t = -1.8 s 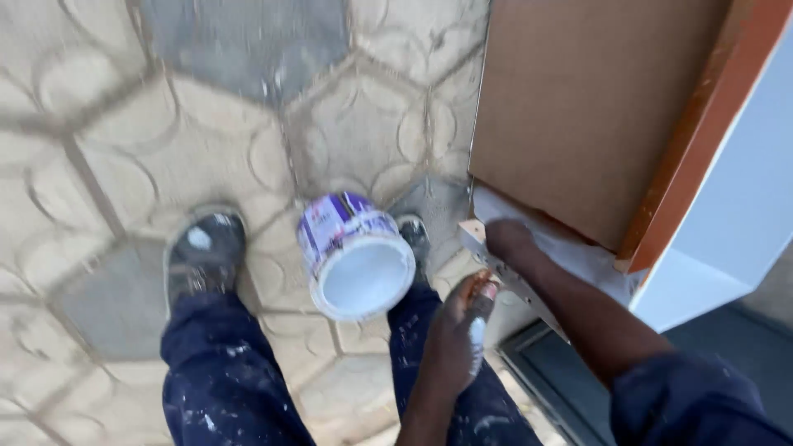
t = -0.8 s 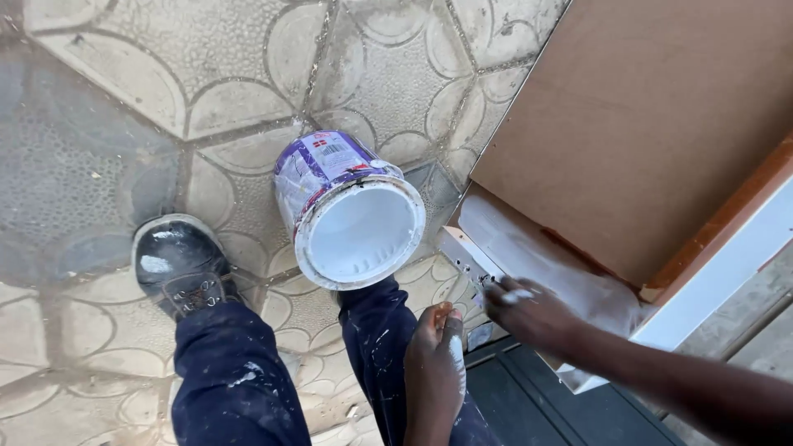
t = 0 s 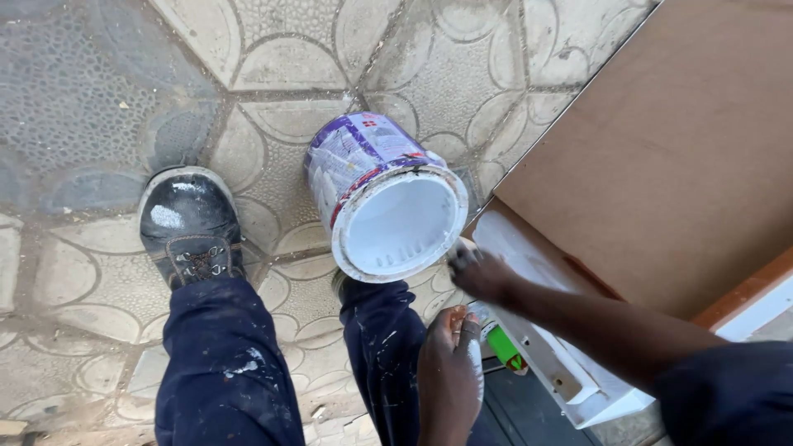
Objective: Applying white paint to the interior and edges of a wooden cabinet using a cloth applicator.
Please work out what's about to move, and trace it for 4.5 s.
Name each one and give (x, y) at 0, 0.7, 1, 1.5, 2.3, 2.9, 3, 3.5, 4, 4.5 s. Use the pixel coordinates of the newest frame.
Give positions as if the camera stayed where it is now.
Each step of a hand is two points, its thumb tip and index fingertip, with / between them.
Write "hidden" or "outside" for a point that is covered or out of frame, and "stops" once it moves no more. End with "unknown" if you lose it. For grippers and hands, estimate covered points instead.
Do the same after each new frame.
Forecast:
paint-soaked cloth applicator: (457, 258) (487, 240) (522, 285) (528, 292) (501, 241) (486, 212) (524, 232) (506, 224) (483, 228) (467, 224)
left hand: (469, 317)/(468, 307) (482, 315)/(485, 309) (503, 324)/(501, 318) (526, 327)/(525, 324) (474, 292)/(479, 287) (487, 308)/(494, 299) (487, 312)/(495, 303) (477, 315)/(488, 305) (458, 302)/(466, 295) (453, 303)/(464, 296)
right hand: (455, 278)/(461, 273) (494, 245)/(490, 247) (529, 290)/(527, 295) (537, 298)/(534, 304) (479, 223)/(472, 216) (497, 216)/(497, 216) (529, 244)/(534, 249) (512, 232)/(512, 234) (494, 237)/(496, 244) (475, 210)/(470, 212)

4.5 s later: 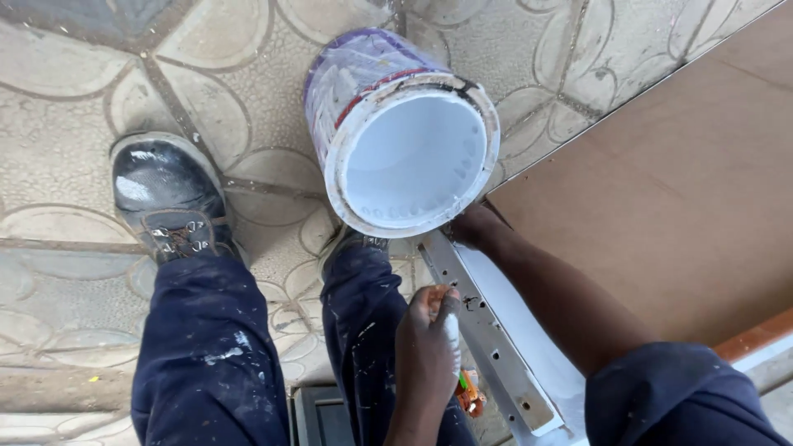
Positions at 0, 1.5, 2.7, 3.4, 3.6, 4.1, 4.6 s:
paint-soaked cloth applicator: (455, 229) (557, 324) (639, 423) (432, 433) (455, 364) (417, 140) (399, 157)
left hand: (450, 291)/(458, 290) (511, 421)/(513, 407) (522, 356)/(514, 345) (320, 254)/(333, 254) (333, 255)/(336, 244) (340, 241)/(334, 212) (320, 234)/(326, 207)
right hand: (468, 217)/(461, 218) (561, 327)/(559, 335) (648, 430)/(638, 398) outside/(442, 405) (452, 377)/(453, 347) (414, 141)/(406, 144) (406, 142)/(408, 157)

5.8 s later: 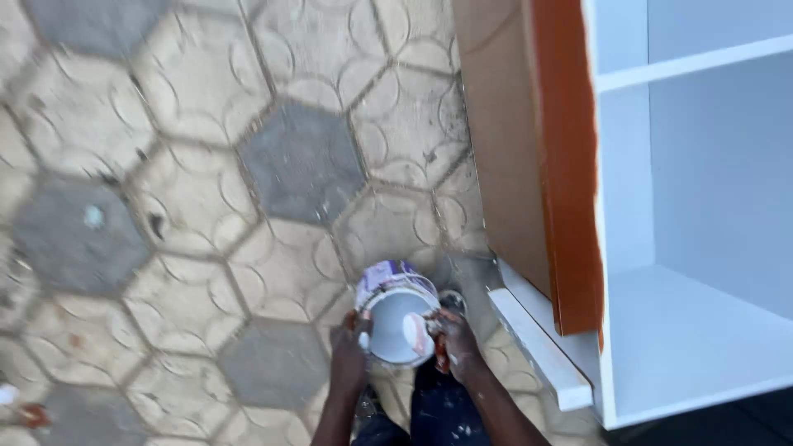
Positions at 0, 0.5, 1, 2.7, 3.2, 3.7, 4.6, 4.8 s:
purple and white paint can: (398, 313) (398, 255) (345, 286) (319, 304) stops
paint-soaked cloth applicator: (423, 333) (417, 280) (355, 318) (511, 111) (533, 230) (534, 268) (505, 270) (519, 180)
left hand: (364, 317)/(361, 311) (386, 227)/(376, 230) (352, 256)/(343, 259) (398, 46)/(386, 50) (415, 59)/(409, 77) (463, 102)/(416, 110) (436, 160)/(412, 138) (361, 138)/(352, 86)
right hand: (428, 324)/(422, 322) (424, 282)/(425, 271) (366, 323)/(363, 318) (519, 171)/(514, 181) (515, 223)/(523, 224) (526, 242)/(524, 245) (513, 273)/(512, 279) (520, 178)/(522, 176)

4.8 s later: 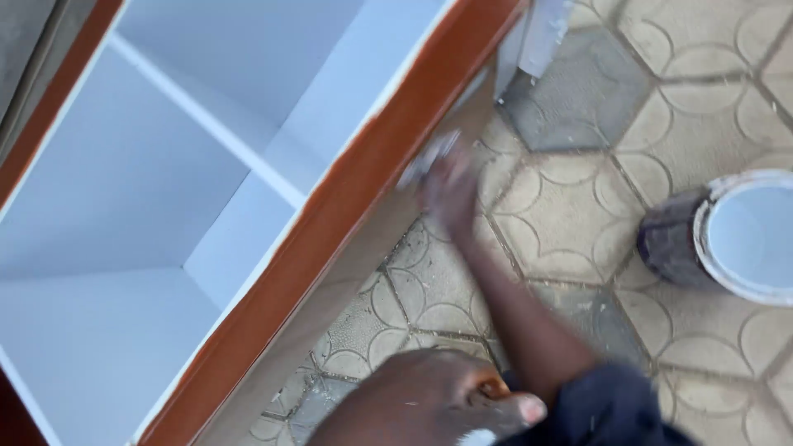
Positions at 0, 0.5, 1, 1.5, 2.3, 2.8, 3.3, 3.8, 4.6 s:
purple and white paint can: (729, 235) (729, 235) (729, 235) (729, 235) (729, 235) (723, 227) (629, 290) stops
paint-soaked cloth applicator: (428, 161) (385, 241) (336, 289) (336, 286) (416, 286) (792, 192) (620, 253) (609, 269) (622, 295)
left hand: (542, 402)/(489, 425) outside outside outside (434, 387)/(445, 378) (589, 416)/(589, 371) (540, 390)/(550, 355) (540, 399)/(527, 360) (494, 399)/(484, 359)
right hand: (425, 161)/(422, 161) (391, 229)/(394, 225) (338, 285)/(348, 278) (350, 269)/(348, 276) (422, 298)/(427, 276) outside (621, 251)/(623, 243) (605, 283)/(603, 264) (621, 289)/(626, 290)

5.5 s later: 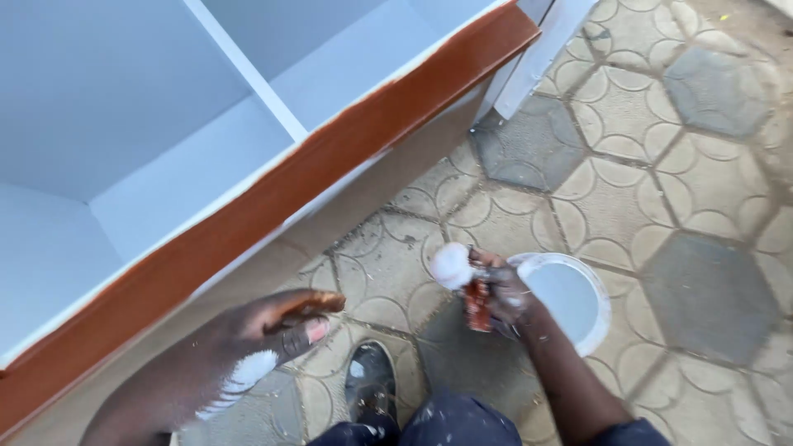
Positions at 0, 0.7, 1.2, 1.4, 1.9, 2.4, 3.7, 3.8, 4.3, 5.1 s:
paint-soaked cloth applicator: (461, 276) (485, 101) (431, 154) (405, 161) (458, 130) (468, 124) (315, 250) (390, 253) (527, 290) (535, 303)
left hand: (318, 323)/(343, 300) (326, 286)/(343, 283) (359, 257)/(375, 265) (373, 260)/(391, 272) (397, 250)/(411, 258) (379, 229)/(392, 246) (474, 265)/(468, 293) (478, 282)/(475, 301) (491, 305)/(486, 312) (476, 296)/(475, 301)
right hand: (472, 272)/(454, 251) (477, 113)/(472, 117) (400, 189)/(403, 187) (410, 161)/(412, 164) (456, 140)/(455, 147) (478, 123)/(466, 130) (428, 201)/(418, 192) (433, 254)/(418, 244) (528, 306)/(527, 287) (535, 286)/(534, 294)

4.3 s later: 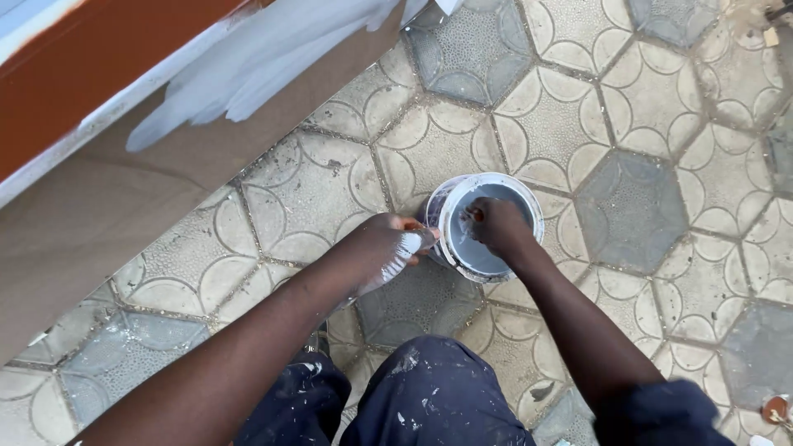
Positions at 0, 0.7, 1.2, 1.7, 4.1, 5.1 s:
paint-soaked cloth applicator: (472, 217) (480, 230) (488, 238) (402, 202) (393, 16) (384, 35)
left hand: (432, 235)/(427, 242) (414, 225)/(414, 231) (355, 186)/(369, 203) (336, 301)/(336, 283) (327, 171)/(335, 203) (296, 179)/(309, 199)
right hand: (473, 234)/(472, 214) (480, 213)/(479, 221) (478, 221)/(487, 234) (414, 203)/(416, 188) (386, 36)/(385, 28) (379, 55)/(370, 56)

